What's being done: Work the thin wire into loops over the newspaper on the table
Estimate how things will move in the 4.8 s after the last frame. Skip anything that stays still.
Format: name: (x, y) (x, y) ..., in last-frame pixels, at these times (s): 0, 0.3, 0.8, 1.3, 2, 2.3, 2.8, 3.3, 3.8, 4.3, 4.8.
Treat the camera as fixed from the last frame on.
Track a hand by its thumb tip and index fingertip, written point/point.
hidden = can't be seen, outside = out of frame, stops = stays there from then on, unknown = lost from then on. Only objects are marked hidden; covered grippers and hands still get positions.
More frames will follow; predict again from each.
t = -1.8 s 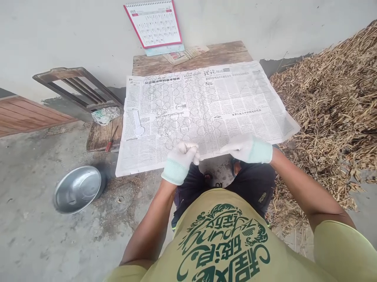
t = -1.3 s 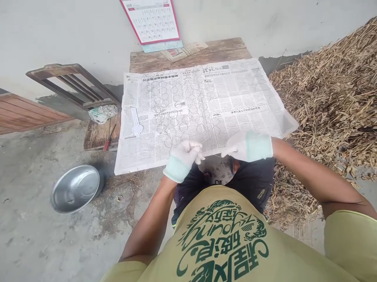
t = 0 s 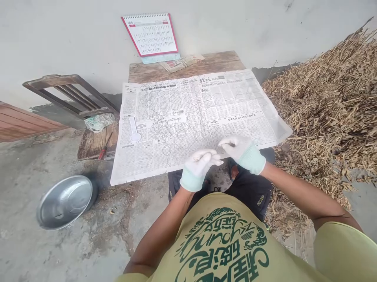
thin wire piece: (220, 154) (219, 156) (221, 156) (222, 155) (231, 178) (224, 165) (219, 169) (218, 164) stops
left hand: (211, 153)/(214, 152) (211, 158)/(214, 159) (206, 155)/(208, 154) (212, 158)/(215, 158) (226, 178)/(229, 183) (215, 165)/(220, 166) (210, 160)/(211, 176) (206, 157)/(212, 169) (204, 162)/(209, 172) (205, 163)/(210, 178) (206, 161)/(211, 176)
right hand: (224, 144)/(218, 147) (223, 147)/(218, 153) (229, 153)/(216, 141) (224, 146)/(216, 147) (221, 156)/(228, 171) (224, 147)/(230, 163) (221, 150)/(232, 167) (225, 154)/(219, 141) (224, 156)/(214, 153) (225, 158)/(215, 155) (226, 157)/(217, 155)

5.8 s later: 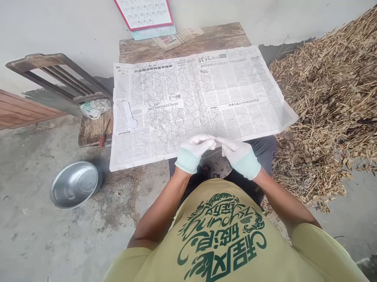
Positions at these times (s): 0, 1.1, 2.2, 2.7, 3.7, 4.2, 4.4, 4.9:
thin wire piece: (216, 146) (215, 148) (215, 140) (214, 142) (210, 139) hidden hidden hidden
left hand: (214, 140)/(216, 140) (207, 138)/(206, 129) (206, 152)/(211, 148) (206, 149)/(211, 148) (202, 147)/(209, 147) (196, 141)/(201, 139) (206, 137)/(210, 138) (212, 140)/(215, 136)
right hand: (224, 146)/(214, 140) (229, 139)/(219, 136) (230, 138)/(221, 132) (221, 144)/(215, 131) (223, 140)/(213, 131) (229, 132)/(220, 126) (227, 133)/(218, 126) (231, 133)/(220, 125)

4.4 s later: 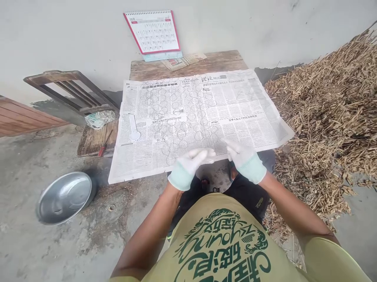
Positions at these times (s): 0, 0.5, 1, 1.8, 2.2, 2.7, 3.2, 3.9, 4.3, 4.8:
left hand: (207, 150)/(211, 151) (213, 153)/(215, 150) (214, 151)/(213, 153) (195, 142)/(196, 141) (194, 168)/(193, 169) (200, 170)/(201, 173) (200, 175)/(204, 177) (195, 178)/(201, 178) (189, 177)/(196, 177) (189, 174)/(195, 174)
right hand: (228, 147)/(219, 139) (232, 147)/(221, 139) (231, 152)/(217, 143) (237, 125)/(231, 125) unknown

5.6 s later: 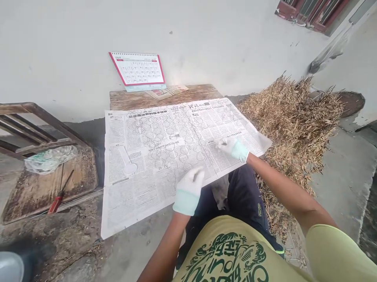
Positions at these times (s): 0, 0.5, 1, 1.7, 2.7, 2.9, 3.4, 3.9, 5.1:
thin wire piece: (214, 145) (214, 159) (229, 159) (233, 163) (226, 171) (229, 168) (230, 169) (229, 166) (230, 171)
left hand: (203, 171)/(203, 167) (213, 160)/(216, 159) (226, 156)/(225, 159) (230, 157)/(227, 158) (219, 146)/(219, 149) (229, 159)/(224, 158) (233, 162)/(231, 169) (229, 161)/(230, 167) (227, 168)/(229, 172)
right hand: (217, 146)/(217, 148) (216, 159)/(216, 163) (232, 156)/(231, 160) (234, 161)/(233, 164) (229, 172)/(231, 176) (232, 169)/(233, 173) (229, 172)/(232, 177) (229, 170)/(231, 174) (231, 173)/(232, 178)

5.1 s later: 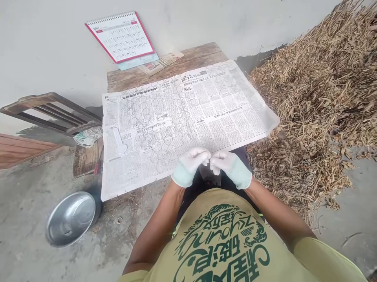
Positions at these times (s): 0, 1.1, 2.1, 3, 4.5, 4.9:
thin wire piece: (210, 157) (214, 155) (213, 155) (212, 158) (209, 168) (208, 167)
left hand: (208, 155)/(210, 159) (204, 153)/(203, 157) (199, 154)/(195, 160) (195, 163)/(193, 170) (198, 165)/(197, 170) (199, 161)/(198, 169)
right hand: (211, 161)/(211, 167) (223, 146)/(217, 147) (228, 154)/(216, 155) (225, 155)/(215, 156) (223, 162)/(224, 172) (220, 164)/(222, 172)

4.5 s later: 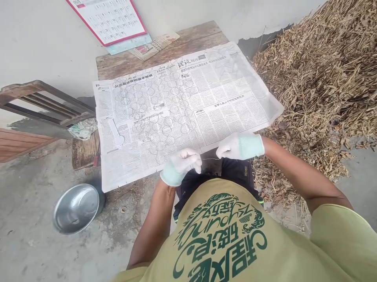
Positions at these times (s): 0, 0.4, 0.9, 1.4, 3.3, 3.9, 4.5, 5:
thin wire piece: (210, 159) (209, 158) (213, 153) (214, 148) (215, 150) (213, 148) stops
left hand: (199, 156)/(198, 161) (199, 152)/(198, 160) (217, 155)/(216, 158) (212, 148)/(212, 153) (220, 155)/(220, 156) (215, 150)/(215, 152) (221, 156)/(221, 157) (215, 151)/(216, 154)
right hand: (224, 153)/(225, 162) (220, 155)/(223, 162) (217, 153)/(217, 157) (221, 147)/(213, 143) (211, 143)/(213, 142) (218, 135)/(214, 139) (214, 137)/(215, 145) (214, 142)/(213, 145)

